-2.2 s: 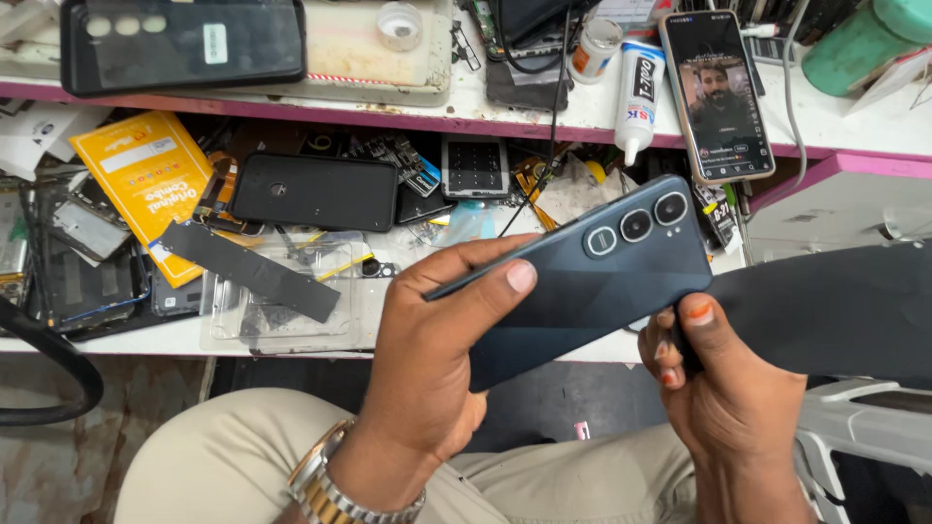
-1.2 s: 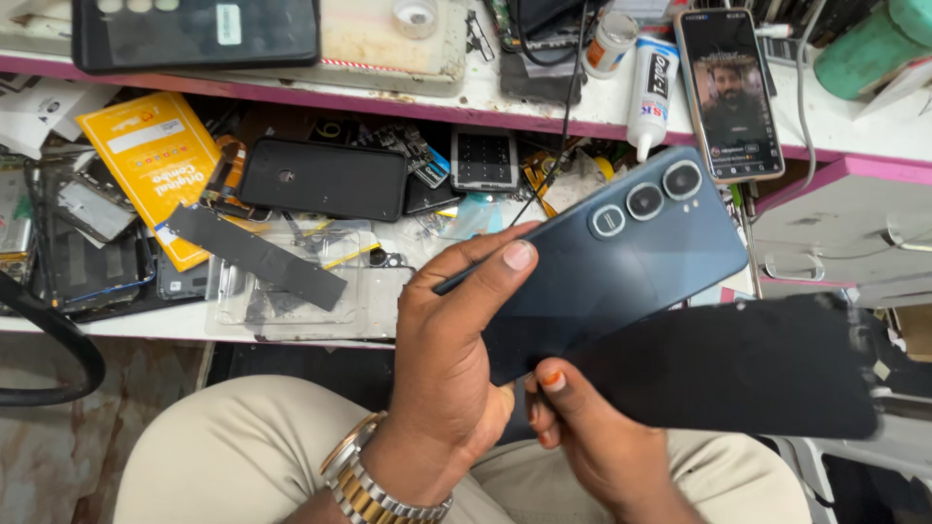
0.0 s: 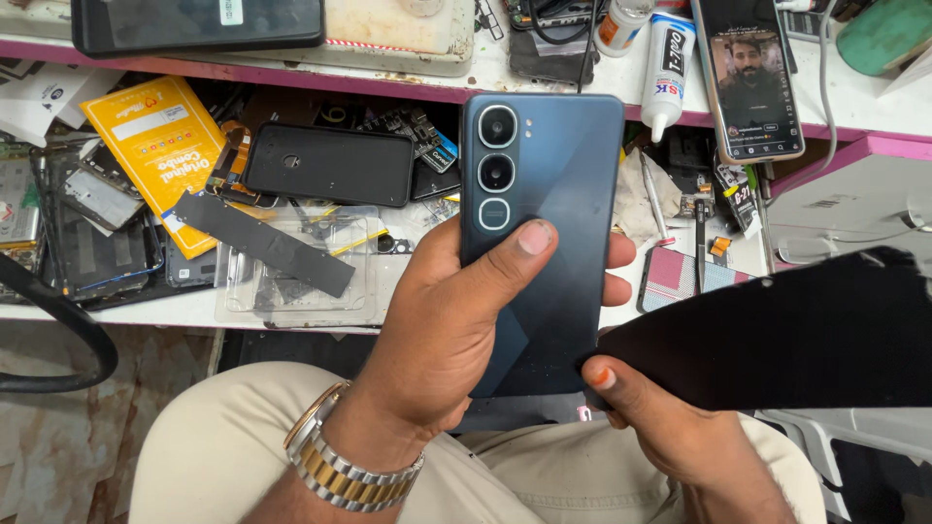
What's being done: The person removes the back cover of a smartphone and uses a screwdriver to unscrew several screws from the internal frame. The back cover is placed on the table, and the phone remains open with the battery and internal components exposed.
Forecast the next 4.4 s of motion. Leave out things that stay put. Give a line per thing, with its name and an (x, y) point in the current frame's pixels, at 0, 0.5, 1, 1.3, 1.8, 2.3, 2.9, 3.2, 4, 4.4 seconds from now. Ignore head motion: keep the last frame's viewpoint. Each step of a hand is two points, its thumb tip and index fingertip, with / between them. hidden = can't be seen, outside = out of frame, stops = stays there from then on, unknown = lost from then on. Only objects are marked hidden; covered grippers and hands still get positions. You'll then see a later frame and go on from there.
blue Vivo smartphone body: (542, 245) (472, 218) (467, 233) (385, 214) (439, 233) (593, 253) (491, 222) (482, 251) (507, 255) (517, 255)
blue phone back cover: (542, 245) (472, 218) (467, 233) (385, 214) (439, 233) (465, 228) (491, 222) (482, 251) (507, 256) (520, 255)
thin black plastic pry sheet: (779, 335) (758, 382) (712, 375) (705, 285) (665, 262) (692, 258) (576, 259) (639, 209) stops
left hand: (534, 222)/(591, 211) (476, 214)/(527, 168) (397, 213)/(489, 162) (220, 186)/(391, 126) (276, 188)/(450, 139) (568, 317)/(538, 182) (552, 257)/(524, 203) (475, 212)/(506, 190) (422, 209)/(524, 213) (422, 220)/(508, 177)
right hand: (600, 370)/(599, 377) (583, 354)/(561, 365) (548, 395)/(542, 388) (572, 348)/(588, 368) (571, 337)/(571, 345) (583, 321)/(565, 324) (586, 337)/(590, 349) (636, 262)/(668, 225) (568, 319)/(574, 319) (591, 354)/(613, 358)

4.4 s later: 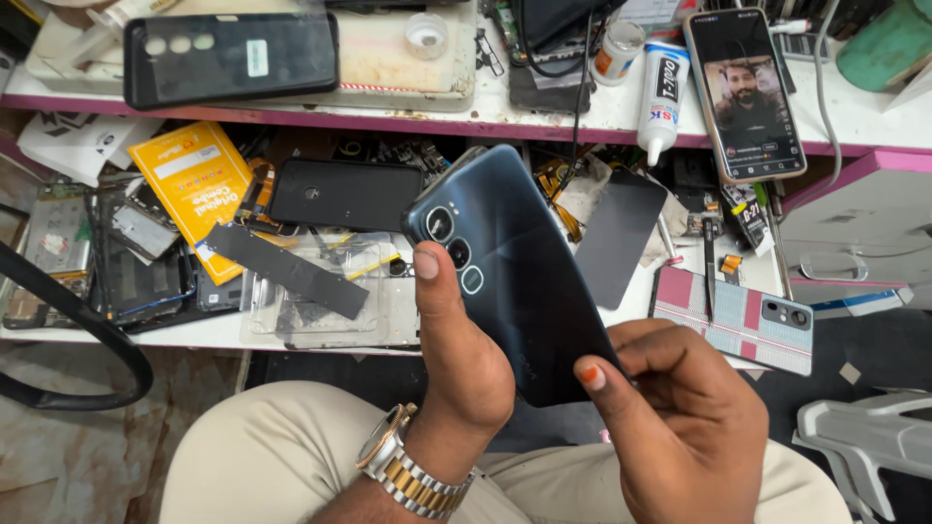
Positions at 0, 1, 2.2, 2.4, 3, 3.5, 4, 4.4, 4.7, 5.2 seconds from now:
blue Vivo smartphone body: (510, 277) (637, 319) (580, 270) (584, 269) (582, 274) (528, 278) (503, 288) (515, 298) stops
blue phone back cover: (515, 277) (640, 328) (586, 347) (588, 347) (590, 357) (536, 360) (484, 391) (512, 442) (492, 439) (497, 438)
left hand: (418, 247)/(503, 204) (611, 336)/(661, 288) (533, 286)/(607, 264) (530, 292)/(606, 267) (525, 296)/(610, 266) (447, 258)/(547, 219) (410, 258)/(497, 206) (424, 312)/(526, 234) (398, 300)/(526, 238) (404, 295)/(518, 238)
right hand: (589, 371)/(611, 374) (654, 343)/(672, 311) (617, 370)/(634, 382) (623, 371)/(644, 376) (628, 385)/(653, 393) (575, 428)/(611, 402) (489, 456)/(511, 449) (494, 467)/(518, 389) (496, 458)/(504, 397) (504, 470)/(513, 407)

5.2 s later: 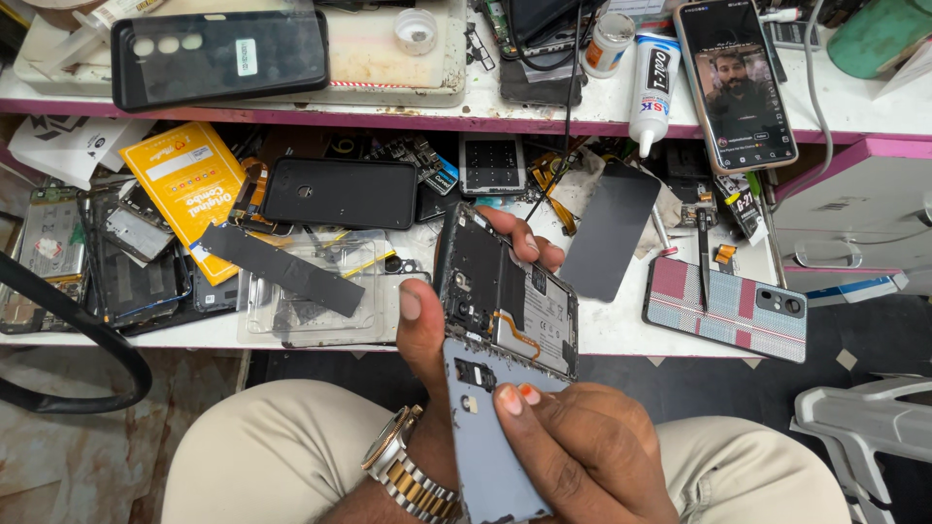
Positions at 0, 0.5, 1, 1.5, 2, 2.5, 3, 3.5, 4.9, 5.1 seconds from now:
blue Vivo smartphone body: (510, 293) (455, 271) (271, 237) (330, 247) (363, 254) (381, 257) stops
blue phone back cover: (492, 429) (463, 496) (502, 347) (541, 280) (579, 280) stops
silver screwdriver with pink cap: (661, 230) (661, 230) (661, 230) (661, 230) (661, 230) (661, 230) (661, 230) (786, 231) (732, 272) (672, 286)
crumpled dirty tissue: (666, 213) (666, 213) (666, 213) (666, 213) (666, 213) (666, 213) (666, 213) (720, 224) (690, 217) (690, 217)
left hand: (395, 287)/(511, 229) (313, 219)/(433, 199) (88, 259)/(218, 178) (162, 241)/(285, 180) (193, 243)/(326, 169) (218, 235)/(348, 172) (213, 231)/(349, 171) (216, 230)/(346, 170) (226, 226)/(351, 172) (229, 226)/(355, 174)
right hand: (499, 461)/(507, 398) (458, 507)/(437, 462) (548, 380)/(525, 343) (540, 326)/(561, 278) (660, 261)/(665, 247) (656, 257)/(656, 248) (655, 251)/(656, 246) (773, 222)/(786, 230) (783, 216)/(720, 254) (677, 244)/(658, 278)

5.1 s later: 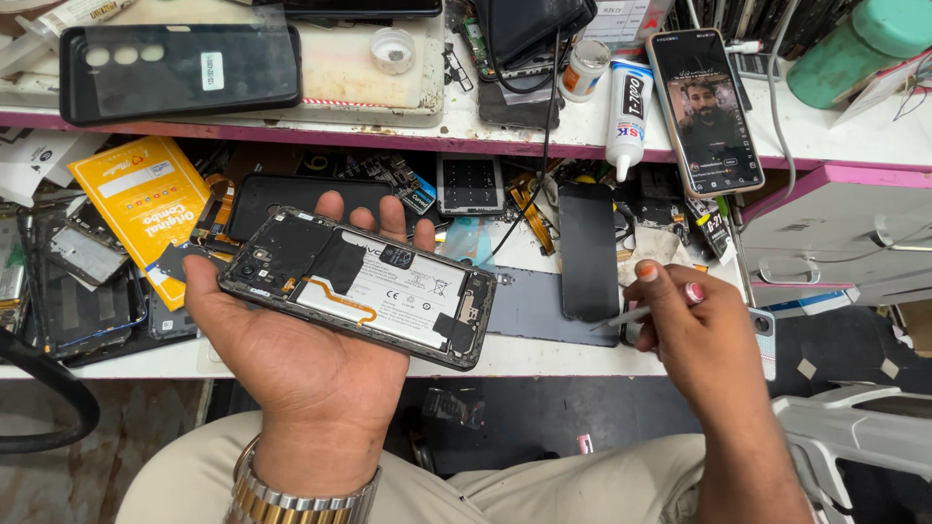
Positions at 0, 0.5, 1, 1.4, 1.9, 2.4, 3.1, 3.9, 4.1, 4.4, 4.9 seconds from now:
blue Vivo smartphone body: (358, 288) (361, 288) (358, 287) (364, 293) (452, 323) (499, 339) (508, 360) (540, 374) (540, 376) (544, 377) (538, 368)
thin black plastic pry sheet: (588, 252) (601, 229) (608, 217) stops
silver screwdriver with pink cap: (644, 310) (672, 283) (655, 279) (725, 248) (748, 239) (681, 304) (702, 203) (638, 351) (628, 347) (627, 358) (615, 329)
left hand: (188, 259)/(326, 203) (190, 261)/(328, 202) (186, 259)/(324, 201) (196, 260)/(339, 205) (303, 271)/(433, 226) (367, 251)/(486, 238) (439, 251)/(517, 262) (461, 263)/(589, 295) (468, 271)/(598, 298) (486, 281)/(583, 290) (466, 266)/(561, 286)
right hand: (647, 268)/(629, 300) (657, 259)/(646, 273) (630, 269)/(623, 270) (721, 256)/(723, 230) (769, 250)/(749, 230) (658, 309)/(782, 243) (720, 212)/(760, 168) (611, 359)/(730, 311) (603, 354)/(714, 306) (581, 360)/(696, 321) (602, 348)/(656, 301)

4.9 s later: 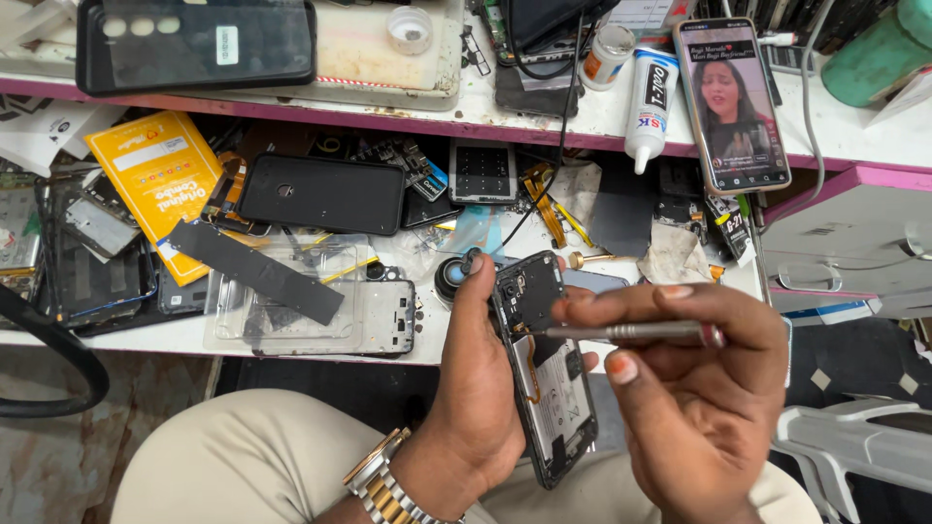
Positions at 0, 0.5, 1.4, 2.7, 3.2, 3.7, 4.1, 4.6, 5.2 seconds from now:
silver screwdriver with pink cap: (629, 332) (615, 319) (607, 322) (608, 318) (651, 298) (631, 292) (620, 302) (627, 300) (621, 293)
left hand: (475, 260)/(573, 284) (474, 274)/(547, 280) (460, 268)/(547, 275) (458, 270)/(546, 272) (450, 271)/(535, 266) (449, 267)/(538, 263) (455, 266)/(540, 261) (464, 271)/(548, 267) (465, 272)/(547, 269)
right hand: (614, 350)/(674, 304) (609, 332)/(659, 268) (600, 339)/(659, 272) (597, 329)/(684, 262) (643, 305)/(716, 258) (624, 302)/(675, 247) (612, 311)/(674, 255) (591, 302)/(658, 246) (608, 304)/(651, 247)

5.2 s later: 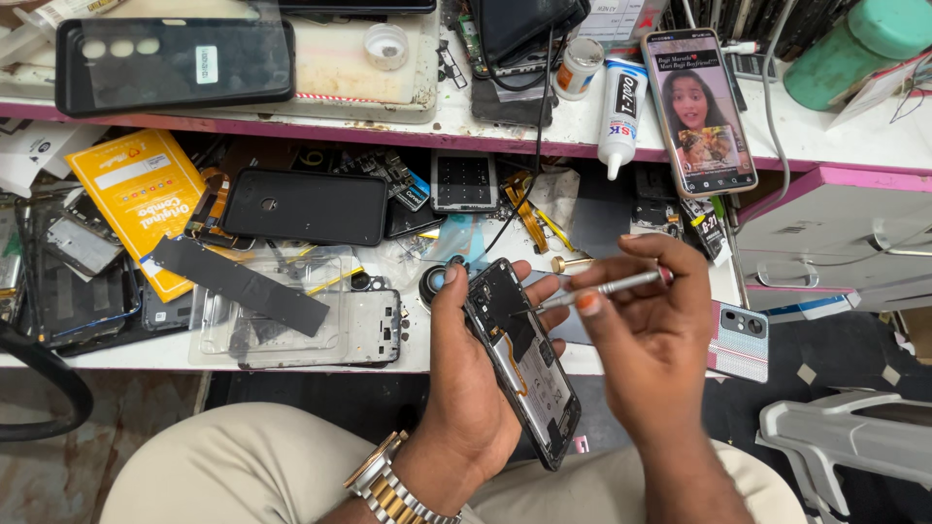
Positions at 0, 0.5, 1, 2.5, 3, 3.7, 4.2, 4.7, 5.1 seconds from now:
right hand: (588, 302)/(627, 245) (588, 300)/(630, 241) (584, 302)/(636, 231) (578, 308)/(638, 242) (585, 310)/(649, 226) (586, 311)/(641, 231) (578, 312)/(639, 235) (586, 306)/(646, 232) (591, 308)/(651, 236)

